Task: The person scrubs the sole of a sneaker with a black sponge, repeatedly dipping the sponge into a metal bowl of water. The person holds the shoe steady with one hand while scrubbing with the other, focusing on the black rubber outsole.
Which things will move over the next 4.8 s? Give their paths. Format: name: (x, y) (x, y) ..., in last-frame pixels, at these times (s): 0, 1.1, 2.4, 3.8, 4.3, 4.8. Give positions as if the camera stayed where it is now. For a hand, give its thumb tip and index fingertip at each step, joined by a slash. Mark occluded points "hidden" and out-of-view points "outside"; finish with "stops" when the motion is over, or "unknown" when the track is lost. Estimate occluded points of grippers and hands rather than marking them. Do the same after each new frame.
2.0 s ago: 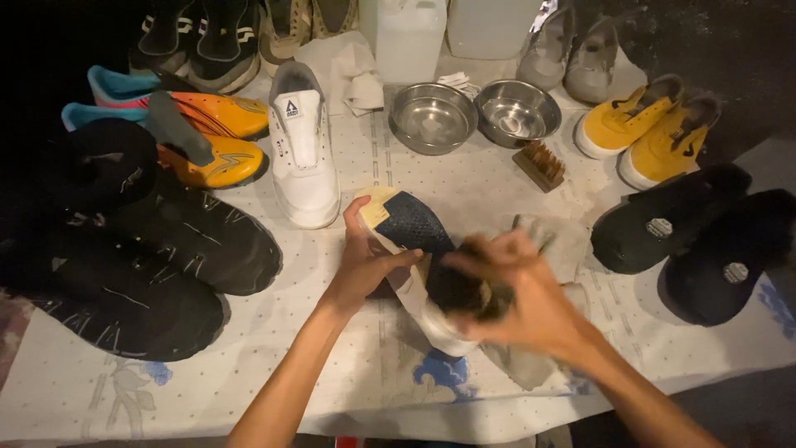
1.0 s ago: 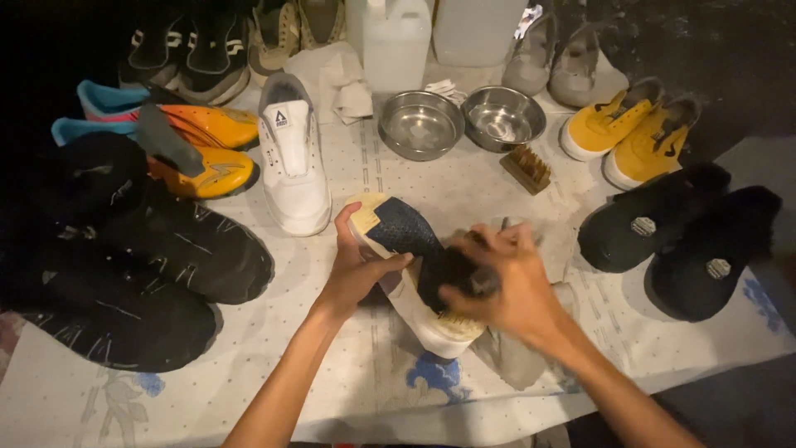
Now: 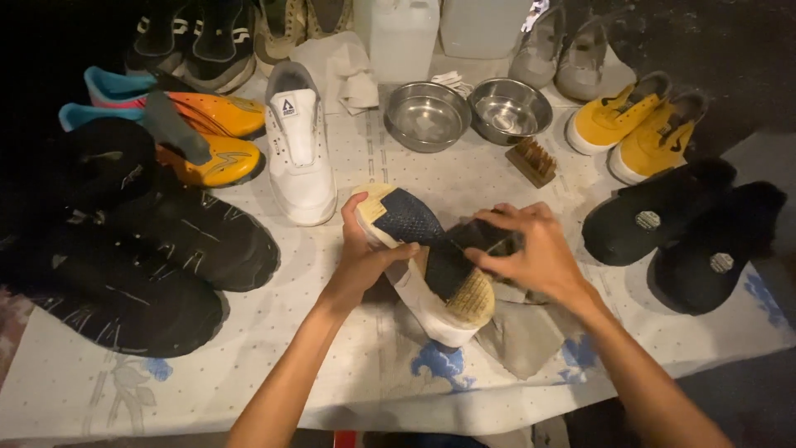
black sponge: (481, 241) (454, 288) (470, 254) (450, 265) (459, 235) (463, 241)
right hand: (464, 262)/(469, 214) (447, 322)/(446, 258) (452, 287)/(443, 232) (450, 300)/(432, 250) (454, 269)/(438, 227) (459, 272)/(443, 222)

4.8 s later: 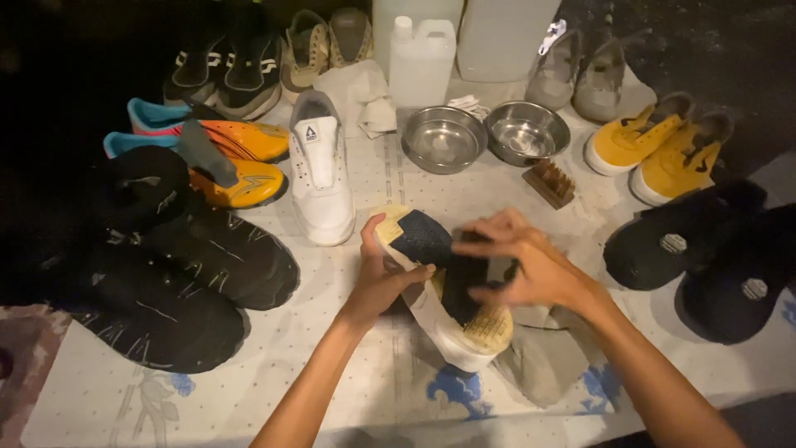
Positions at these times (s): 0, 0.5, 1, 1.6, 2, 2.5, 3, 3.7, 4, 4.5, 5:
black sponge: (478, 263) (478, 244) (479, 237) (491, 251) (491, 256) (481, 233) (504, 267) (488, 251) (500, 256) (485, 274) (493, 263)
left hand: (436, 273)/(385, 222) (434, 278)/(383, 224) (435, 273)/(384, 220) (435, 272)/(385, 213) (441, 271)/(393, 204) stops
right hand: (474, 294)/(457, 244) (476, 276)/(455, 233) (472, 268)/(458, 225) (481, 284)/(460, 236) (482, 289)/(465, 244) (477, 279)/(465, 233) (498, 305)/(475, 257) (487, 298)/(471, 249) (498, 299)/(483, 250) (480, 309)/(473, 257) (479, 307)/(475, 254)

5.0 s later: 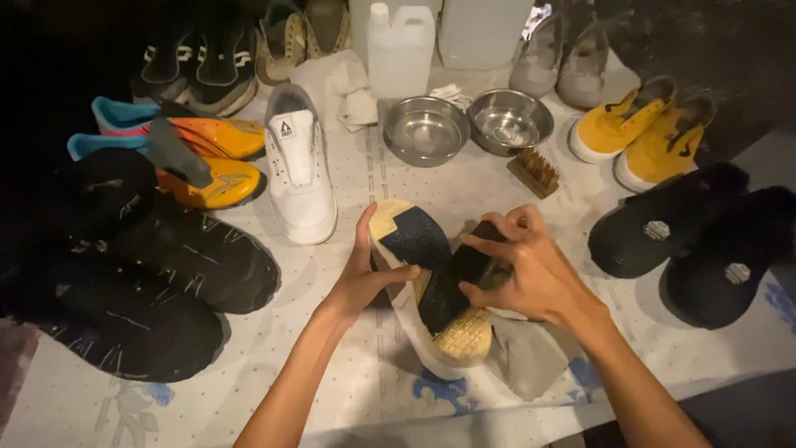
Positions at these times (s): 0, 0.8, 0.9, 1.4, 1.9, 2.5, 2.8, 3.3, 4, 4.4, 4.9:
black sponge: (475, 256) (451, 240) (446, 232) (442, 232) (435, 224) (429, 232) (416, 224) (425, 230) (425, 223) (440, 225) (435, 224)
left hand: (420, 269)/(372, 200) (422, 273)/(372, 200) (422, 272)/(371, 201) (424, 278)/(371, 202) (431, 272)/(380, 202) (430, 280)/(377, 207) (428, 283)/(377, 211) (430, 280)/(377, 206) stops
right hand: (462, 301)/(457, 247) (443, 276)/(438, 226) (442, 273)/(435, 224) (444, 268)/(419, 223) (433, 256)/(416, 213) (434, 267)/(408, 228) (416, 260)/(395, 220) (422, 262)/(397, 222) (426, 260)/(404, 218) (441, 262)/(420, 222) (428, 258)/(411, 215)

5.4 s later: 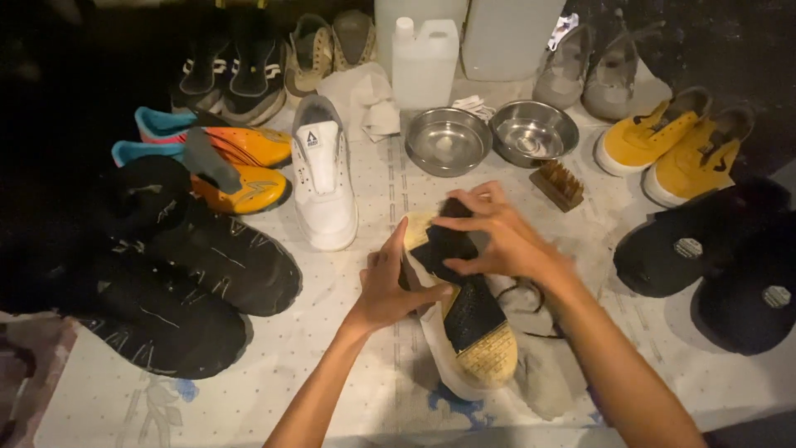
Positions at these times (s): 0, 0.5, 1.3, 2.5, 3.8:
black sponge: (456, 233) (486, 232) (494, 243) (478, 255) (511, 172)
right hand: (449, 266)/(434, 224) (476, 267)/(463, 226) (479, 283)/(473, 235) (473, 292)/(454, 247) (488, 188)/(503, 149)

